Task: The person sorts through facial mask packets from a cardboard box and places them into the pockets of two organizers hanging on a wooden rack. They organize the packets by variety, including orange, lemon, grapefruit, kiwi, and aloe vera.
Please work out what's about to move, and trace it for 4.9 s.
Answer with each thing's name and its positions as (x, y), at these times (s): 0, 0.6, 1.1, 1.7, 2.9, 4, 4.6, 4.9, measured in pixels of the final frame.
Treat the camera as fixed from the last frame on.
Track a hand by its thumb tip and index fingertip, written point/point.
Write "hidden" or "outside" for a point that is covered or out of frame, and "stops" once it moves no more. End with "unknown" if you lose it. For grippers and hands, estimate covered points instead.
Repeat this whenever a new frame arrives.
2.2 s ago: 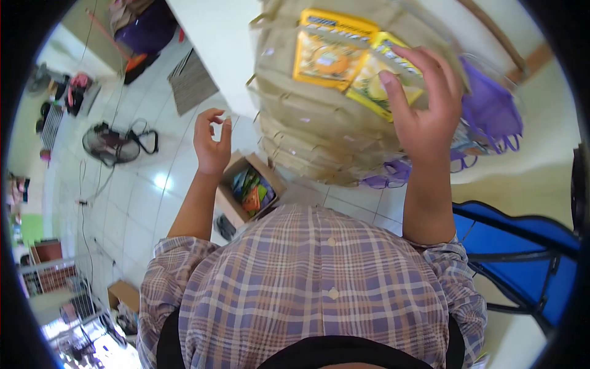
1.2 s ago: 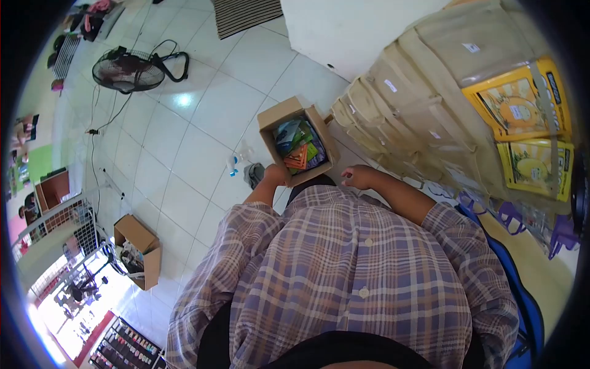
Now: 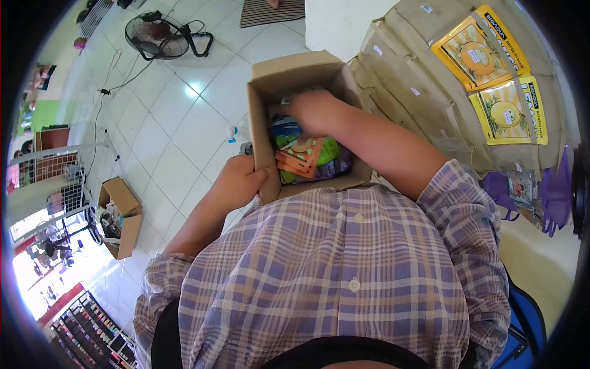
open cardboard box of mask packets: (309, 127) (312, 121) (315, 118) (314, 121) (310, 117) (280, 119) (358, 121) (358, 121)
stack of grapefruit mask packets: (299, 158) (299, 158) (299, 158) (303, 136) (293, 135) (484, 168) (522, 200) (507, 194)
bunch of green and blue mask packets: (287, 127) (291, 105) (290, 98) (292, 90) (310, 113) stops
left hand: (262, 170)/(262, 176) (268, 163)/(267, 172) (271, 159)/(268, 165) (275, 158)/(271, 171) (268, 152)/(266, 159) (276, 111)/(271, 112) (435, 95)/(438, 92) (437, 115)/(438, 114)
right hand: (301, 121)/(285, 108) (309, 82)/(318, 78) (312, 91)/(309, 82) (319, 105)/(320, 97) (298, 141)/(298, 123) (398, 158)/(399, 130) (423, 143)/(418, 127) (441, 142)/(429, 129)

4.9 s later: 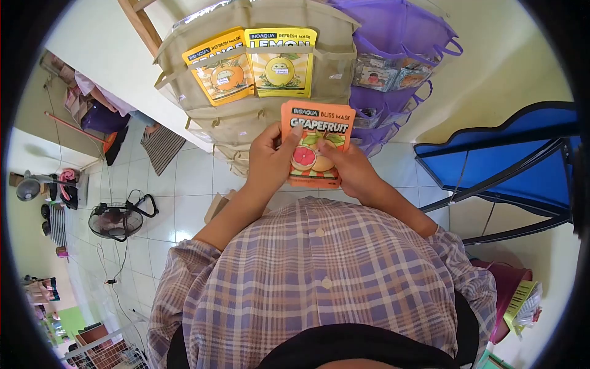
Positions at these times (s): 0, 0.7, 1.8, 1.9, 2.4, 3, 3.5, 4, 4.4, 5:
stack of grapefruit mask packets: (316, 145) (316, 176) (321, 151) (319, 150) (329, 151) (317, 168) (315, 172) (315, 171) (307, 177) (301, 181)
left hand: (297, 129)/(301, 125) (289, 144)/(295, 154) (292, 151)/(310, 157) (288, 150)/(310, 156) (302, 150)/(310, 156) (298, 151)/(306, 154) (297, 151)/(310, 153) (305, 160)/(297, 136) (316, 160)/(340, 123) (303, 180)/(314, 161)
right hand: (321, 139)/(310, 139) (339, 139)/(319, 147) (348, 144)/(336, 153) (346, 143)/(333, 151) (357, 134)/(336, 135) (336, 141)/(318, 144) (311, 167)/(309, 151) (301, 189)/(302, 161) (294, 193)/(292, 172) (300, 205)/(292, 188)

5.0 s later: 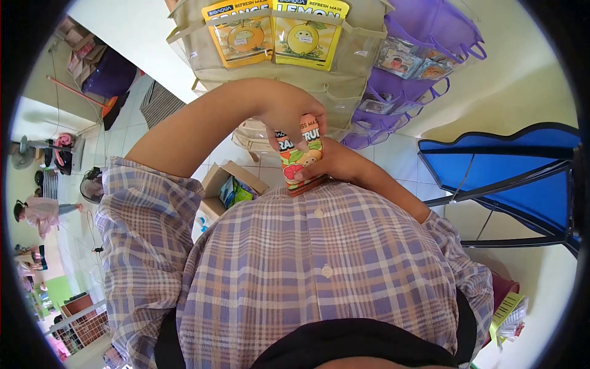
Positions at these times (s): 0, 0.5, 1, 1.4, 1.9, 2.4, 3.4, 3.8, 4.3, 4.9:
stack of grapefruit mask packets: (301, 155) (303, 161) (303, 165) (291, 162) (292, 159) (300, 131) outside outside (349, 4) (342, 3)
left hand: (304, 154)/(317, 137) (319, 155)/(311, 137) (312, 164)/(321, 145) (293, 163)/(307, 143) (288, 160)/(303, 141) (295, 129)/(315, 114) outside outside outside outside
right hand: (297, 180)/(291, 163) (297, 181)/(288, 163) (322, 196)/(279, 179) (307, 187)/(274, 178) (307, 186)/(275, 175) (320, 162)/(284, 143) (373, 48)/(378, 40) (369, 47)/(373, 39) (361, 47)/(364, 38) (368, 33)/(370, 18)

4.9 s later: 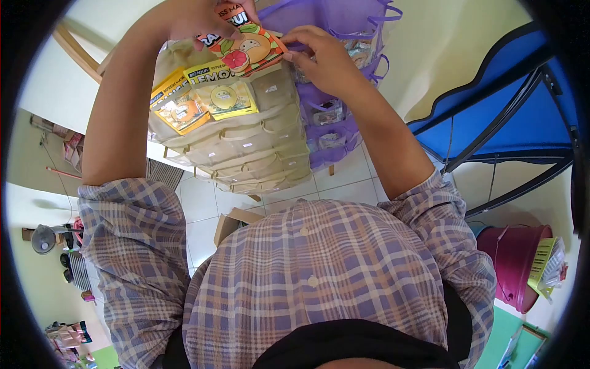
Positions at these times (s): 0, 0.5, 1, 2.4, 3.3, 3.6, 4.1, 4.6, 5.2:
stack of grapefruit mask packets: (243, 44) (252, 41) (243, 45) (232, 61) (239, 60) (249, 65) (259, 69) (257, 78) (264, 83)
left hand: (236, 35)/(247, 22) (232, 38)/(245, 24) (240, 31)/(251, 18) (248, 48)/(248, 36) (234, 58)/(250, 18) (243, 47)/(250, 35) (246, 68)/(257, 50) (247, 52)/(254, 37) (261, 45)/(268, 39)
right hand: (288, 54)/(284, 38) (283, 55)/(275, 33) (279, 50)/(276, 43) (285, 88)/(287, 73) (297, 69)/(295, 69) (299, 69)/(298, 67) (306, 64)/(304, 61) stops

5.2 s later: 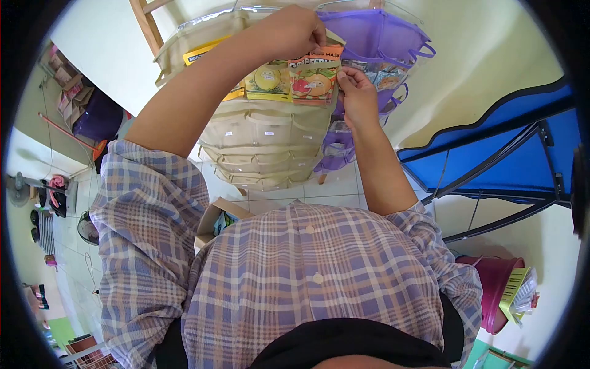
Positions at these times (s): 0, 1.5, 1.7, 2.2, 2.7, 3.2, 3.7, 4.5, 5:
stack of grapefruit mask packets: (314, 76) (313, 74) (314, 75) (310, 70) (349, 64) stops
beige hanging pocket organizer: (265, 111) (265, 111) (265, 111) (242, 105) (258, 105) (264, 110) (274, 102) (282, 100) (266, 111)
left hand: (311, 42)/(316, 39) (291, 69)/(294, 59) (291, 71)/(295, 56) (183, 82)/(174, 63) (165, 58)/(152, 55) (163, 60)/(157, 63) (181, 65)/(179, 74) outside outside
right hand: (340, 71)/(337, 68) (337, 63)/(337, 54) (334, 69)/(337, 56) (309, 63)/(315, 46) (334, 76)/(333, 54) (347, 49)/(346, 46) (359, 32)/(353, 25) (373, 28)/(365, 25) (382, 63)/(384, 55)

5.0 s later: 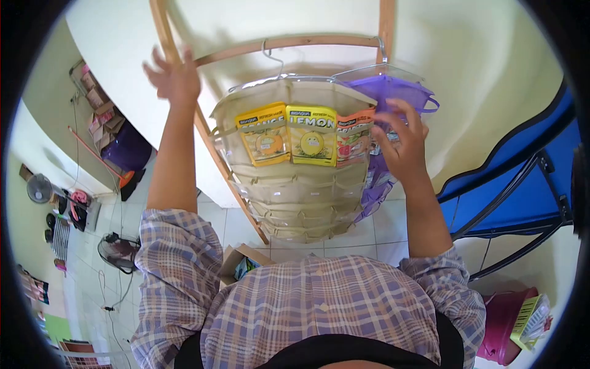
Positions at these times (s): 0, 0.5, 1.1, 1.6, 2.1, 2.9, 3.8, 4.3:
dark green mask packet: hidden hidden hidden hidden hidden (277, 269) (301, 285) (302, 287)
left hand: (189, 46)/(155, 48) (171, 60)/(142, 57) (163, 65)/(138, 62) (162, 66)/(137, 63) (220, 183)/(210, 177) (275, 275)/(272, 272) (296, 290)/(292, 289) (297, 295)/(292, 292)
right hand: (377, 128)/(378, 121) (371, 281)/(375, 282) (370, 278)/(372, 284) (348, 268)/(353, 274) (320, 271)/(329, 277) (303, 290)/(301, 282) (298, 265)/(299, 257) (309, 270)/(309, 266)

